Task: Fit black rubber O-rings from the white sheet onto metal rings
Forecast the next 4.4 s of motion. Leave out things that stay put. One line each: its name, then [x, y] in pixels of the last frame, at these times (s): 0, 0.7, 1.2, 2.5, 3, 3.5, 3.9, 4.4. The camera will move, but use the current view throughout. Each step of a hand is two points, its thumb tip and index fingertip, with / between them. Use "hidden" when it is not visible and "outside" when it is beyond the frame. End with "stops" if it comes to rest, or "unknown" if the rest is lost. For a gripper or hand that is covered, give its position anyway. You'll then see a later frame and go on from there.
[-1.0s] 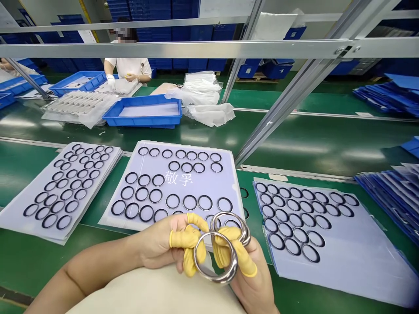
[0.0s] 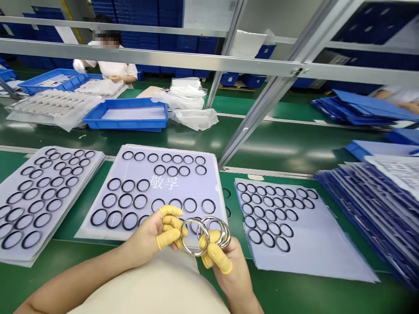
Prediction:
stack of shiny metal rings: [216, 233] [240, 232] [257, 236] hidden [216, 230] [216, 229] [230, 243] [235, 246]
shiny metal ring: [160, 170] [160, 170] [168, 174] hidden hidden hidden hidden hidden
shiny metal ring: [172, 171] [172, 171] [172, 171] [172, 171] [200, 207] hidden hidden hidden
shiny metal ring: [184, 171] [184, 171] [184, 171] [184, 171] [184, 171] [184, 171] [185, 172] [200, 185]
left hand: [180, 229]/[182, 216] [154, 182]/[158, 177] [167, 176]/[168, 175] [174, 172]/[173, 168] [192, 192]/[191, 186] [198, 196]/[200, 187] [185, 175]/[184, 170] [194, 176]/[194, 174]
right hand: [211, 240]/[202, 246] [234, 233]/[235, 240] [240, 230]/[239, 228] unknown

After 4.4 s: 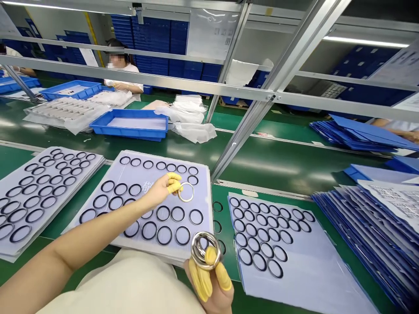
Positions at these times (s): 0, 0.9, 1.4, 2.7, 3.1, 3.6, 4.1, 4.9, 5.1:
stack of shiny metal rings: [206, 250] [206, 246] hidden [202, 255] [181, 262] [179, 257] [191, 260] [187, 261] [188, 261]
shiny metal ring: [193, 181] [193, 181] [194, 183] [197, 248] hidden hidden hidden hidden hidden
left hand: [180, 183]/[181, 181] [188, 186]/[190, 182] [195, 188]/[195, 184] [191, 230]/[196, 224] [177, 260]/[204, 238] [180, 245]/[193, 249] [155, 236]/[170, 233] [150, 298]/[171, 298] [159, 271]/[175, 289]
right hand: [217, 264]/[204, 273] [214, 256]/[200, 262] unknown

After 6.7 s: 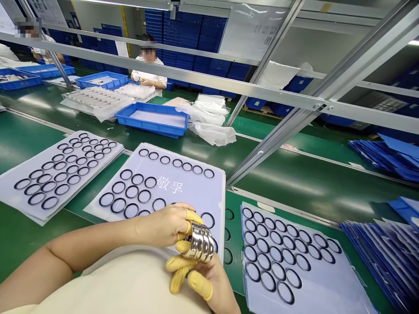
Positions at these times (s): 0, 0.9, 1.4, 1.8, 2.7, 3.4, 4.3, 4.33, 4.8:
stack of shiny metal rings: [198, 243] [207, 255] [207, 250] [209, 250] [200, 248] [205, 251] [195, 252] [194, 251] [176, 204]
left hand: [192, 238]/[197, 247] [177, 272]/[188, 277] [197, 239]/[193, 258] [199, 242]/[196, 249] [192, 235]/[191, 249] [181, 258]/[193, 272] [188, 245]/[188, 254] [187, 243]/[188, 252] [167, 208]/[174, 209]
right hand: [192, 279]/[179, 249] outside/[193, 225] [197, 299]/[196, 217] [198, 291]/[196, 216] [191, 280]/[175, 255] [190, 301]/[194, 216] [186, 277]/[184, 236] [187, 274]/[182, 241] [168, 207]/[167, 199]

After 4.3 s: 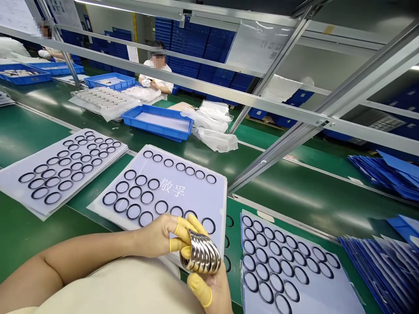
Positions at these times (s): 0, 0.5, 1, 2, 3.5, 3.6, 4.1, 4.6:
stack of shiny metal rings: [201, 254] [180, 207] [177, 189] [213, 205] hidden hidden hidden hidden
shiny metal ring: [158, 158] [158, 158] [158, 158] [158, 158] [158, 158] [158, 158] [157, 157] [159, 172]
left hand: [194, 246]/[195, 255] [171, 210]/[178, 212] [155, 196]/[161, 190] [178, 203]/[181, 201] [135, 165]/[139, 162] [141, 162]/[144, 159] [149, 159]/[149, 156] [144, 153]/[150, 153]
right hand: [194, 277]/[188, 244] [173, 209]/[171, 202] [173, 188]/[174, 189] [214, 200]/[209, 202] [145, 173]/[150, 170] [149, 171]/[154, 169] [152, 159]/[155, 156] [162, 170]/[160, 176]

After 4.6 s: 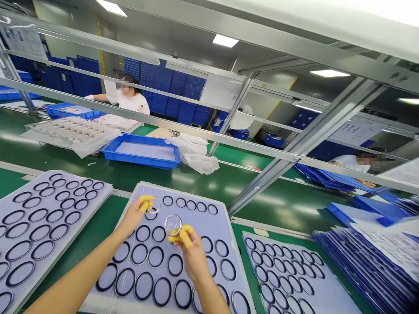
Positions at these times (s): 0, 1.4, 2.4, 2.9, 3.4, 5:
shiny metal ring: [154, 205] [176, 292] [203, 313] hidden hidden hidden
shiny metal ring: [173, 225] [214, 278] outside hidden hidden hidden
shiny metal ring: [168, 201] [168, 201] [168, 201] [168, 202] [199, 226] hidden
shiny metal ring: [181, 202] [181, 202] [181, 202] [181, 202] [181, 202] [191, 207]
left hand: [147, 202]/[152, 200] [166, 277]/[175, 268] [190, 298]/[195, 275] [176, 206]/[174, 201] [197, 215]/[195, 214] [195, 206]/[194, 206]
right hand: [180, 225]/[175, 231] [226, 290]/[221, 295] outside unknown

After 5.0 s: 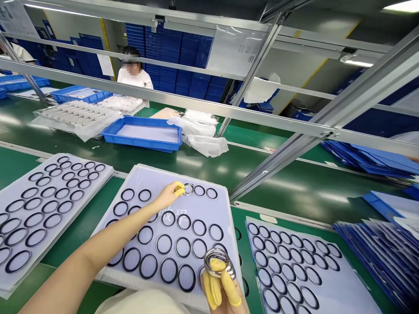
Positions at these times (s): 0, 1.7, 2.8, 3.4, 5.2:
shiny metal ring: [211, 193] [211, 193] [211, 193] [211, 193] [231, 229]
stack of shiny metal rings: [219, 263] [228, 263] [232, 262] [242, 264] hidden
left hand: [186, 189]/[186, 189] [196, 190]/[195, 189] [209, 209]/[211, 203] [203, 190]/[202, 189] [231, 215]/[227, 211]
right hand: [226, 268]/[219, 263] [241, 275]/[226, 274] [238, 273]/[230, 283] [248, 278]/[239, 286] unknown

